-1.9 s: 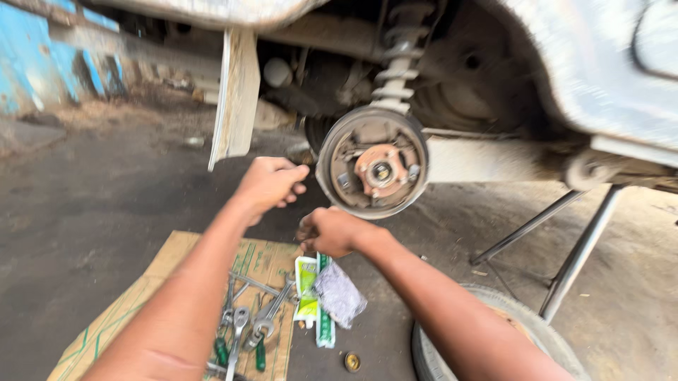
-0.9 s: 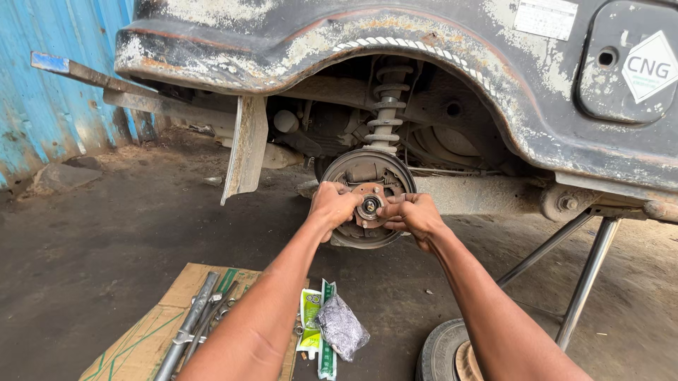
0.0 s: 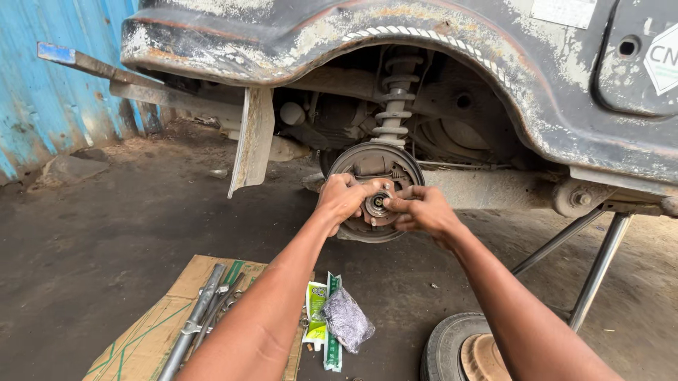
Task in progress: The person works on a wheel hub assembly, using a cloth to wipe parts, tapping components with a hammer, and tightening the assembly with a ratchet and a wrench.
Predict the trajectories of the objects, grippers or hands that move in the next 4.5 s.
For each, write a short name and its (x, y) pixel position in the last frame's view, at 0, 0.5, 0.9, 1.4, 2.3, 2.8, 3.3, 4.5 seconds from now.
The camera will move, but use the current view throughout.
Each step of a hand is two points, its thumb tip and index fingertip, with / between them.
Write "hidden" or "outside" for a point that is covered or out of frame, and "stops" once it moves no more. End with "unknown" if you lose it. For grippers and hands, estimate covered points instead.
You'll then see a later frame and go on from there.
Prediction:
rusty wheel hub with studs: (378, 203) (397, 197) (394, 231) (393, 257) (382, 300) (388, 310) (385, 315) (398, 334)
left hand: (378, 187)/(363, 197) (394, 168)/(374, 193) (387, 217)/(379, 223) (354, 265)/(365, 264) (350, 283)/(367, 283) (363, 292)/(372, 294) (366, 293)/(373, 297) (315, 316)/(320, 303)
right hand: (388, 205)/(394, 203) (406, 191)/(404, 200) (399, 223)/(405, 223) (401, 275)/(406, 261) (414, 282)/(416, 250) (394, 314)/(385, 297) (401, 308)/(389, 291) (408, 341)/(413, 340)

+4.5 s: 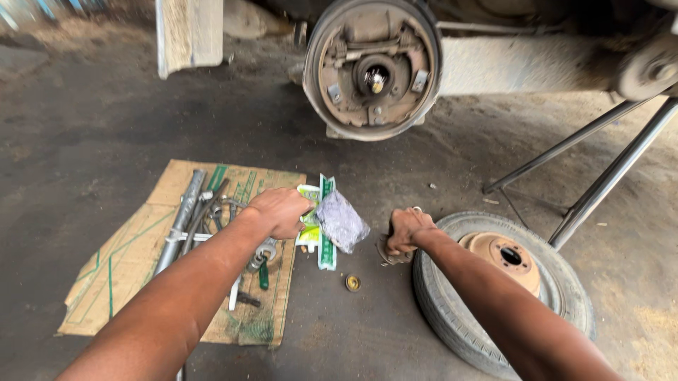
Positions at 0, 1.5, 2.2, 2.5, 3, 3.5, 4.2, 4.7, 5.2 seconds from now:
rusty wheel hub with studs: (393, 248) (367, 264) stops
plastic bag of purple rags: (341, 220) (318, 226) (301, 222) (298, 212) (311, 242) (319, 254) (309, 253) (314, 241) (329, 251)
dark grey cloth: hidden (318, 210) hidden hidden hidden hidden hidden (316, 235) (330, 236)
left hand: (298, 229)/(303, 216) (296, 214)/(299, 212) (277, 202)/(314, 196) (278, 192)/(304, 198) (293, 225)/(299, 232) (323, 239)/(300, 221) (299, 224)/(290, 224) (293, 246)/(290, 223) (313, 245)/(309, 228)
right hand: (400, 250)/(406, 249) (332, 185)/(318, 198) (311, 188)/(311, 197) (306, 180)/(311, 194) (316, 228)/(319, 225) (317, 226)/(320, 236) (309, 239)/(317, 233) (349, 230)/(334, 225) (324, 230)/(331, 231)

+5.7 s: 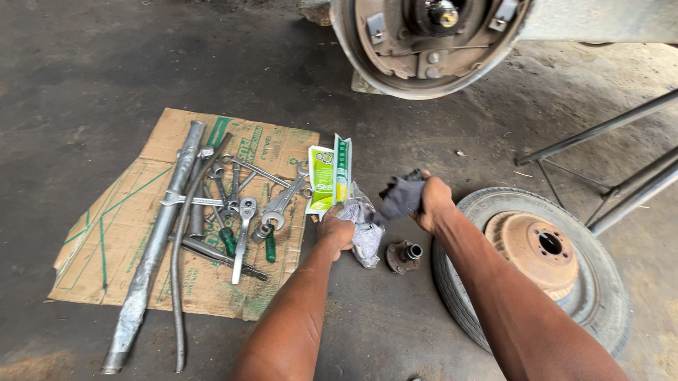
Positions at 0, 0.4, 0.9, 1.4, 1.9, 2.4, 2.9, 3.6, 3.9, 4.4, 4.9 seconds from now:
plastic bag of purple rags: (363, 228) (366, 241) (366, 241) (359, 229) (383, 202) (422, 215) stops
dark grey cloth: (402, 196) (370, 191) (336, 194) (315, 205) (302, 210) (314, 208) (301, 193) (262, 197) (243, 196) (208, 236) (197, 272)
left hand: (352, 228)/(342, 205) (366, 180)/(374, 178) (322, 186)/(327, 183) (310, 190)/(311, 195) (299, 192)/(284, 203) (300, 179)/(321, 187) (289, 172)/(295, 177) (247, 177)/(243, 184) (233, 182)/(222, 188) (213, 209)/(202, 196) (206, 206)/(208, 199)
right hand: (425, 176)/(410, 179) (376, 176)/(369, 178) (331, 200)/(344, 196) (353, 206)/(357, 197) (397, 191)/(408, 180) (337, 197)/(341, 188) (287, 186)/(305, 184) (267, 198)/(291, 194) (254, 194)/(262, 191) (288, 202)/(277, 200) (274, 204)/(270, 196)

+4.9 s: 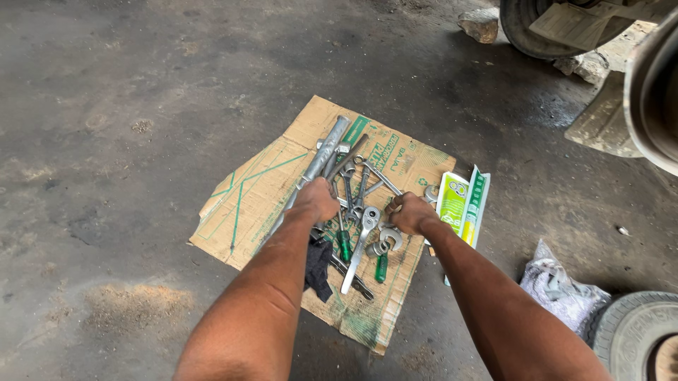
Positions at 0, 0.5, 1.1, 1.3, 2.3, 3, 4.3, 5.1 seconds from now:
steel-handled hammer: hidden hidden hidden hidden (336, 189) (368, 202) (400, 207) outside
steel punch rod: hidden hidden (333, 214) (301, 215) (308, 188) (328, 183) (344, 164) (616, 191)
left hand: (333, 208)/(334, 200) (335, 211)/(335, 205) (325, 223)/(324, 208) (286, 194)/(287, 197) (306, 164)/(294, 154) (333, 181)/(327, 168) (345, 151)/(337, 163) (616, 209)/(622, 205)
right hand: (390, 222)/(386, 213) (374, 214)/(379, 198) (373, 210)/(376, 201) (356, 216)/(356, 207) (330, 207)/(346, 203) (380, 204)/(380, 208) (401, 233)/(415, 229) (673, 317)/outside

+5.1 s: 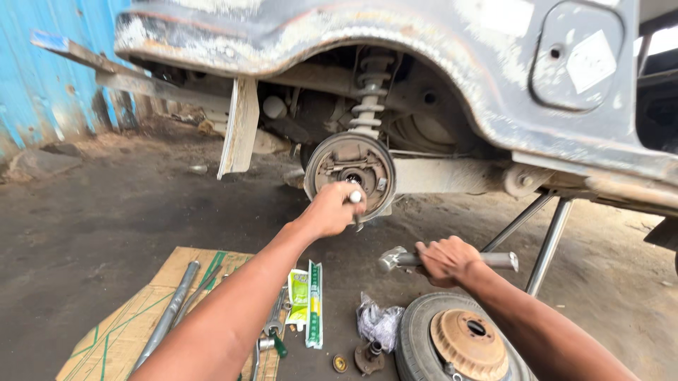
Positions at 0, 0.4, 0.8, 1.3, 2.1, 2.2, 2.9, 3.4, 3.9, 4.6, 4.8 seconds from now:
steel-handled hammer: (440, 259) (492, 256) (511, 249) (512, 226) (502, 229) (501, 235) (520, 221) (558, 256) (557, 260) (529, 266) (540, 238)
steel punch rod: (356, 205) (389, 173) (430, 179) (430, 185) (421, 190) (418, 190) (417, 192) (421, 169) (437, 187) (434, 203) (438, 199)
left hand: (359, 213)/(361, 211) (390, 177)/(399, 172) (424, 184)/(437, 181) (419, 190)/(435, 188) (411, 186)/(429, 188) (419, 189)/(437, 187) (408, 192)/(428, 189) (417, 174)/(428, 169) (427, 186)/(442, 187) (420, 197)/(438, 197) (422, 198)/(445, 193)
right hand: (429, 265)/(430, 254) (469, 259)/(482, 247) (484, 252)/(503, 240) (496, 241)/(514, 225) (487, 239)/(504, 218) (489, 240)/(501, 216) (503, 234)/(530, 216) (523, 255)/(548, 241) (524, 259)/(547, 246) (513, 255)/(525, 230) (512, 251)/(529, 231)

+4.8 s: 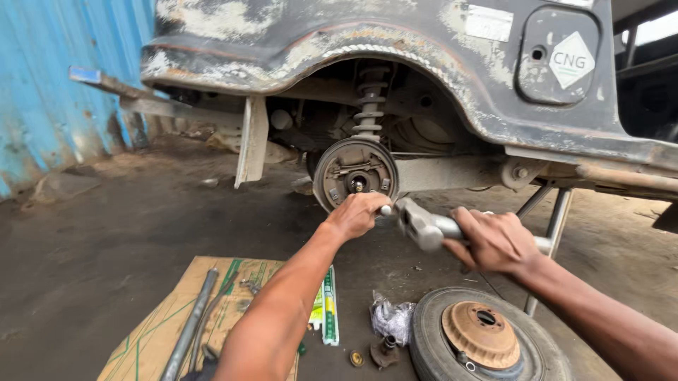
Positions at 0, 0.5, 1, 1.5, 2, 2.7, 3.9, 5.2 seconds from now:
steel-handled hammer: (458, 230) (451, 242) (475, 264) (502, 276) (466, 248) (444, 240) (439, 226) (459, 290)
steel punch rod: (383, 210) (376, 211) (367, 191) (369, 171) (372, 190) (374, 196) (376, 196) (322, 183)
left hand: (371, 210)/(388, 204) (362, 210)/(379, 207) (365, 197)/(377, 190) (369, 174)/(375, 170) (360, 188)/(377, 185) (369, 191)/(378, 190) (374, 198)/(385, 197) (321, 186)/(329, 179)
right hand: (439, 243)/(450, 226) (434, 239)/(443, 218) (446, 270)/(465, 257) (468, 281)/(489, 268) (439, 254)/(457, 241) (429, 234)/(438, 221) (414, 228)/(430, 217) (429, 309)/(446, 288)

